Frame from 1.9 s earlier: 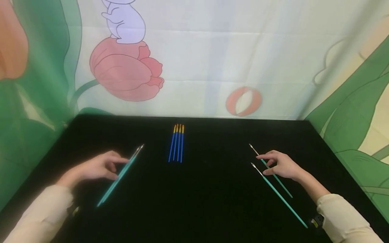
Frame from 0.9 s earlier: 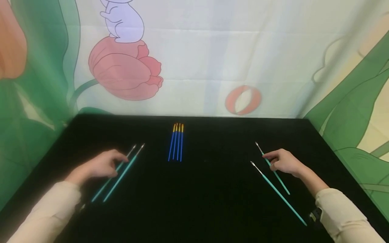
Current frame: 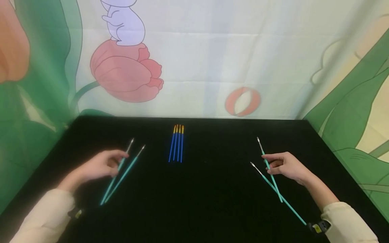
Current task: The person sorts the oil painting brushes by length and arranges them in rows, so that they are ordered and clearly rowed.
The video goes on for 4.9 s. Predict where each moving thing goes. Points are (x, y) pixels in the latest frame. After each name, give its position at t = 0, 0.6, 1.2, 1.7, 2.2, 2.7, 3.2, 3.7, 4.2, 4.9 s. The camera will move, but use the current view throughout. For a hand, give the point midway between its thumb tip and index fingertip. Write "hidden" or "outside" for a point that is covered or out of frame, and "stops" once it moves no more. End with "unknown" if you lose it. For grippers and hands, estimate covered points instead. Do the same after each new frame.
long teal paintbrush: (117, 171) (126, 175) (136, 177) (146, 184) (156, 195) (160, 201) stops
long teal paintbrush: (270, 169) (269, 176) (268, 179) (264, 181) (259, 182) (245, 182) (232, 185) (222, 188) (214, 191) (200, 193)
left hand: (130, 160) (137, 163) (147, 166) (155, 171) (163, 182) (167, 186) (167, 187) unknown
right hand: (260, 160) (259, 166) (257, 168) (254, 171) (249, 171) (236, 171) (224, 174) (216, 175) (208, 179) (196, 181)

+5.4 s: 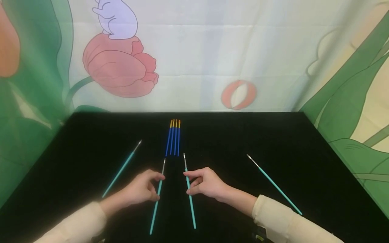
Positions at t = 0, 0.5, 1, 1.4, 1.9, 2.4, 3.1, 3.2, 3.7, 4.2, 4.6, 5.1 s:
long teal paintbrush: (190, 190) (179, 193) (172, 191) (168, 194) stops
left hand: (165, 182) (166, 182) (165, 181) (166, 181) (164, 181) (162, 177) (154, 172) (152, 171) (145, 166) (140, 163) (136, 160) (134, 160)
right hand: (186, 177) (176, 179) (171, 176) (169, 178) (177, 180) (194, 176) (213, 170) (217, 170) (229, 166) (240, 165) (248, 166) (256, 171)

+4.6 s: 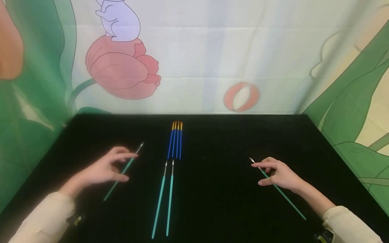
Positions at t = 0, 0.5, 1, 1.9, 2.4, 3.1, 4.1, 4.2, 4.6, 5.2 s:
long teal paintbrush: (124, 171) (124, 171) (124, 171) (121, 170) (127, 164) (133, 164) (144, 169) (145, 170) (150, 173) (156, 178)
long teal paintbrush: (278, 188) (278, 188) (278, 188) (280, 181) (279, 178) (276, 177) stops
left hand: (138, 162) (136, 162) (137, 163) (132, 159) (137, 153) (142, 153) (152, 157) (153, 158) (156, 160) (163, 165)
right hand: (250, 169) (259, 174) (262, 175) (266, 166) (267, 163) stops

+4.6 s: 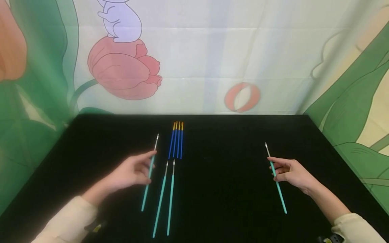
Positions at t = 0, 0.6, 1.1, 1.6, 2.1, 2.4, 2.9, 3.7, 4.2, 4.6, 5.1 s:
long teal paintbrush: (151, 172) (157, 177) (162, 181) (167, 185) (172, 188) (175, 192) (176, 194) (177, 196) stops
long teal paintbrush: (276, 178) (275, 179) (275, 179) (273, 179) (273, 178) (273, 178) (271, 177) (259, 183) (238, 193) (227, 194) (218, 195)
left hand: (158, 160) (164, 165) (169, 168) (173, 171) (178, 175) (180, 178) (182, 181) (184, 183) stops
right hand: (265, 164) (264, 164) (264, 164) (263, 164) (262, 164) (263, 163) (260, 163) (248, 169) (229, 177) (219, 178) (210, 179)

